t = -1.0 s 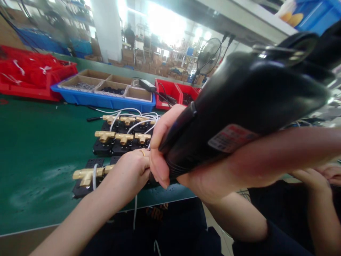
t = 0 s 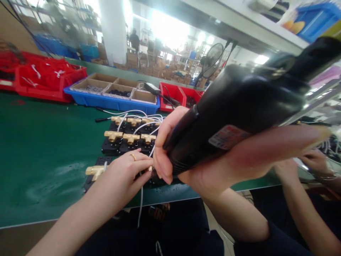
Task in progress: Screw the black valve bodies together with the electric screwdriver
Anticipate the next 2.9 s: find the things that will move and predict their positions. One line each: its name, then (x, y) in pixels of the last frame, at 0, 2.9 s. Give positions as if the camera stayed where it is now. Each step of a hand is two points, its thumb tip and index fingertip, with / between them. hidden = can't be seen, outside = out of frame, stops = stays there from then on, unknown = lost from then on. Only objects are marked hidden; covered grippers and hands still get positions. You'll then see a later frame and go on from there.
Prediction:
left hand: (148, 166)/(142, 181) (135, 164)/(138, 176)

